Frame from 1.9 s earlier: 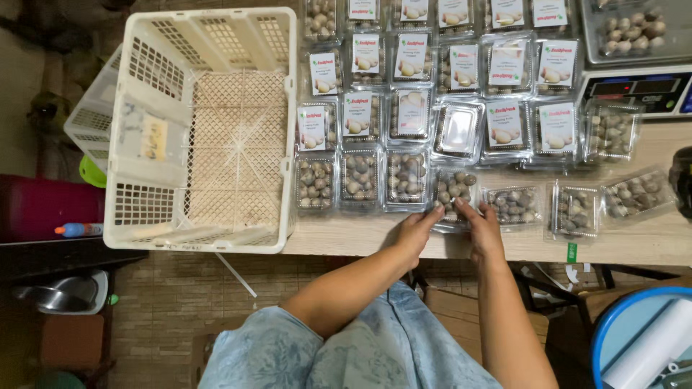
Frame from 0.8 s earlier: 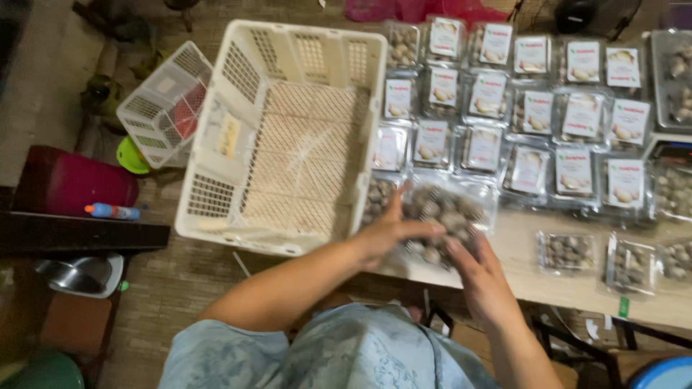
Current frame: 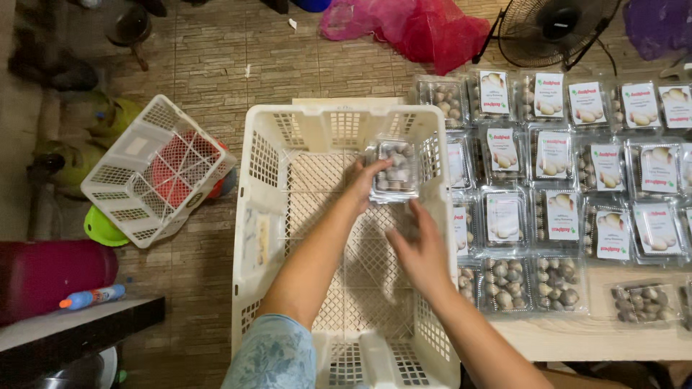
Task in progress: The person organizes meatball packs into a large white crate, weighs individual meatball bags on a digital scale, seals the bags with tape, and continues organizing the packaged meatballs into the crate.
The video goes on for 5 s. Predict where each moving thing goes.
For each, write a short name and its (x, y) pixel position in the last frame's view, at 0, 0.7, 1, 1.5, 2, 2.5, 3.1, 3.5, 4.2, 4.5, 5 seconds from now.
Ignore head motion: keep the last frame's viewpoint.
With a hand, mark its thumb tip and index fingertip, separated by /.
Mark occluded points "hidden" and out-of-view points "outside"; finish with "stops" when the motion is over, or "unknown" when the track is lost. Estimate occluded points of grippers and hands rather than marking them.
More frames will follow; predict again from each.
clear plastic meatball pack: (642, 303) (642, 303) (642, 303) (652, 300) (648, 306) (615, 301) (661, 335) (572, 298) hidden hidden hidden
clear plastic meatball pack: (687, 303) (687, 303) outside (648, 299) outside outside (683, 346) (611, 309) (329, 182) (344, 167) (344, 169)
left hand: (397, 163)/(378, 159) (387, 168)/(354, 159) (550, 218)/(530, 183) (685, 330)/(664, 277) (690, 333)/(657, 298) (661, 320)/(635, 298) outside/(682, 302) (644, 333)/(577, 266) (316, 179)/(324, 180) (344, 157)/(340, 156) (348, 158)/(329, 153)
right hand: (383, 227)/(415, 200) (479, 321)/(497, 290) outside outside outside outside outside (661, 337)/(660, 288) (329, 210)/(358, 187) (326, 231)/(352, 204) (424, 324)/(451, 291)

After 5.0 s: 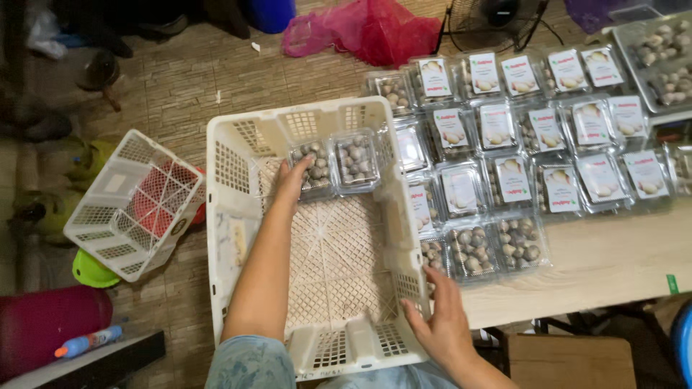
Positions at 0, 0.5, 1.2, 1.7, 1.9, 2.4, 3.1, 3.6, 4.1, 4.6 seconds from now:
clear plastic meatball pack: (681, 170) (681, 170) (673, 170) (669, 191) (668, 199) (679, 255) (342, 210) (267, 202) (264, 183) (263, 167)
left hand: (311, 157)/(295, 156) (301, 155)/(276, 159) (543, 220)/(516, 194) outside/(623, 216) outside/(632, 213) outside/(648, 223) (353, 193)/(310, 204) (256, 195)/(254, 206) (259, 182)/(255, 215) (264, 176)/(256, 179)
right hand: (404, 303)/(426, 267) (435, 299)/(444, 266) outside/(685, 159) outside/(684, 174) outside/(680, 184) (685, 251)/(665, 236) (352, 223)/(360, 187) (265, 207)/(278, 196) (292, 233)/(314, 218) (490, 296)/(470, 274)

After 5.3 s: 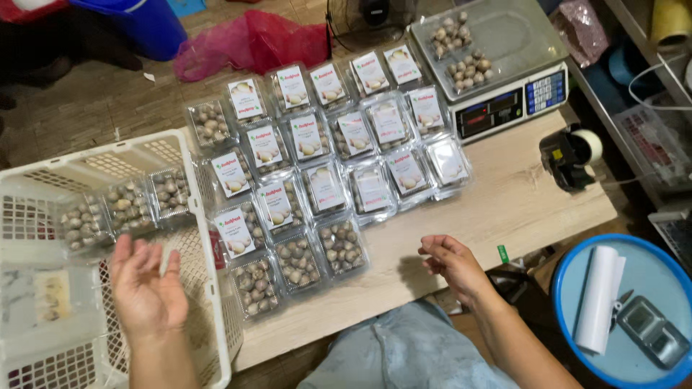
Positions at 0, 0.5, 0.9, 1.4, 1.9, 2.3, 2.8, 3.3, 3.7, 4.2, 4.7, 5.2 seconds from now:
clear meatball pack with hinged lid: (450, 36) (450, 36) (440, 48) (454, 37) (507, 59) (523, 184) (543, 191) (543, 191) (543, 191) (524, 192) (559, 179) (538, 185)
left hand: (146, 251)/(125, 233) (401, 75)/(387, 69) (418, 20)/(399, 22) (423, 25)/(428, 17) (481, 45)/(485, 36) (509, 175)/(518, 171) (593, 161)/(610, 118) (577, 166)/(607, 123) (581, 164)/(610, 119) (497, 151)/(498, 143) (564, 176)/(544, 171) (541, 216)/(555, 192)
right hand: (427, 246)/(425, 243) (510, 110)/(512, 110) (479, 46)/(480, 47) (472, 47)/(469, 47) (534, 74)/(526, 75) (527, 202)/(523, 197) (584, 173)/(584, 172) (596, 174)/(595, 175) (592, 184)/(590, 186) (598, 217)/(599, 211) (581, 222)/(591, 206) (554, 226)/(569, 209)

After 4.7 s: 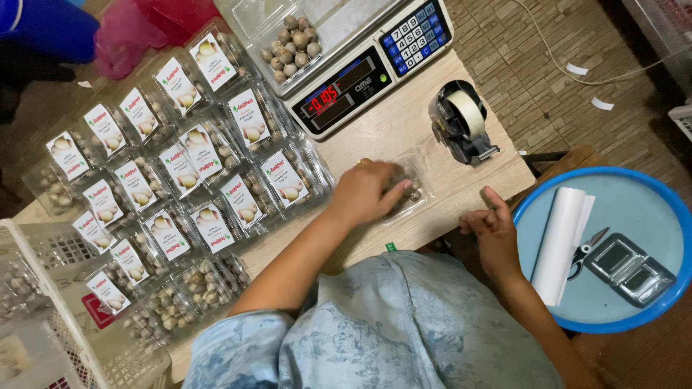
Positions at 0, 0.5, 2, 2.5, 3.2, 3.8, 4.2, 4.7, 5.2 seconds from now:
clear meatball pack with hinged lid: (401, 191) (401, 186) (400, 184) (400, 172) (370, 177) stops
clear meatball pack with hinged lid: (291, 48) (291, 48) (291, 48) (291, 48) (294, 58) (293, 62) (300, 63) (295, 62) (292, 62)
left hand: (409, 186)/(398, 174) (413, 220)/(424, 191) (406, 220)/(424, 192) (407, 216)/(420, 174) (231, 15)/outside (238, 15)/(233, 13) (232, 16)/(226, 17) (231, 16)/(227, 18) (229, 22)/(226, 18)
right hand: (471, 215)/(488, 189) (441, 221)/(463, 194) (415, 212)/(429, 205) (414, 194)/(423, 206) (383, 92)/(385, 44) (301, 69)/(309, 79) (359, 83)/(384, 44) (322, 86)/(322, 82) (348, 88)/(377, 46)

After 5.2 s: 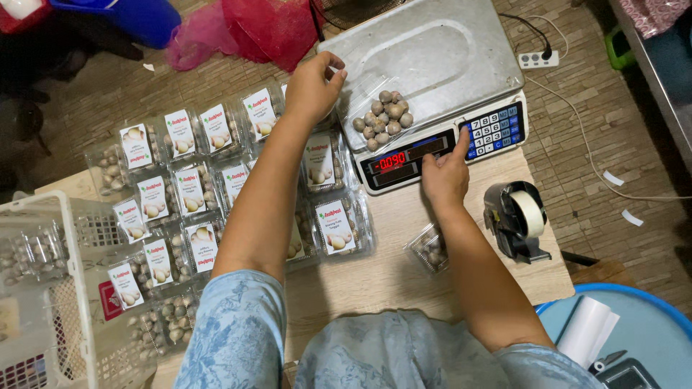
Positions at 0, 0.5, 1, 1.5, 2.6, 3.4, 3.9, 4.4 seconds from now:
clear meatball pack with hinged lid: (383, 119) (382, 117) (398, 131) (447, 261) (454, 257) (468, 247) (464, 242) (460, 240)
left hand: (343, 73)/(341, 69) (344, 72)/(342, 68) (384, 123)/(388, 112) (463, 272)/(457, 253) (495, 241)/(524, 222) (487, 290)/(489, 231) (466, 278)/(495, 238) (460, 278)/(493, 239)
right hand: (430, 156)/(468, 127) (436, 149)/(442, 138) (401, 148)/(404, 146) (464, 269)/(466, 265) (542, 259)/(540, 261) (542, 290)/(545, 283) (500, 281)/(525, 259) (475, 270)/(493, 260)

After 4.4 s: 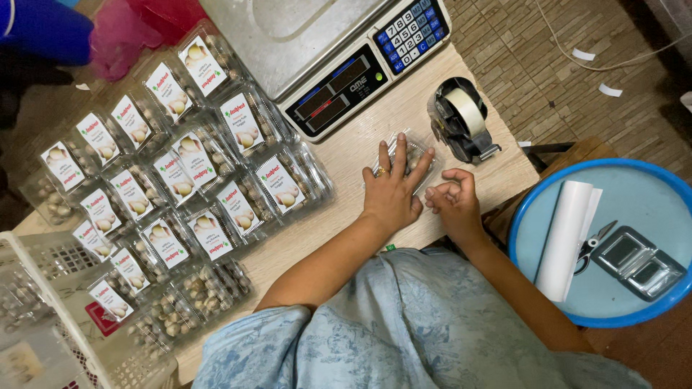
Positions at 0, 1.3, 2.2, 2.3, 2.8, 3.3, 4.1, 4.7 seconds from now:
clear meatball pack with hinged lid: (407, 163) (410, 168) (303, 226) (239, 259) outside (78, 333) (72, 330) outside
clear plastic meatball pack: (48, 198) (48, 198) (48, 198) (48, 198) (48, 198) (48, 198) (40, 208) outside
left hand: (413, 201)/(432, 151) (420, 198)/(399, 135) (253, 284)/(259, 224) (199, 311)/(204, 256) outside/(19, 384) (71, 339)/(74, 325) (66, 339)/(66, 328) outside
right hand: (429, 188)/(446, 174) (424, 185)/(424, 185) (344, 241)/(351, 194) (286, 280)/(280, 230) (135, 371)/(139, 345) (90, 309)/(96, 293) (31, 214)/(26, 191) outside

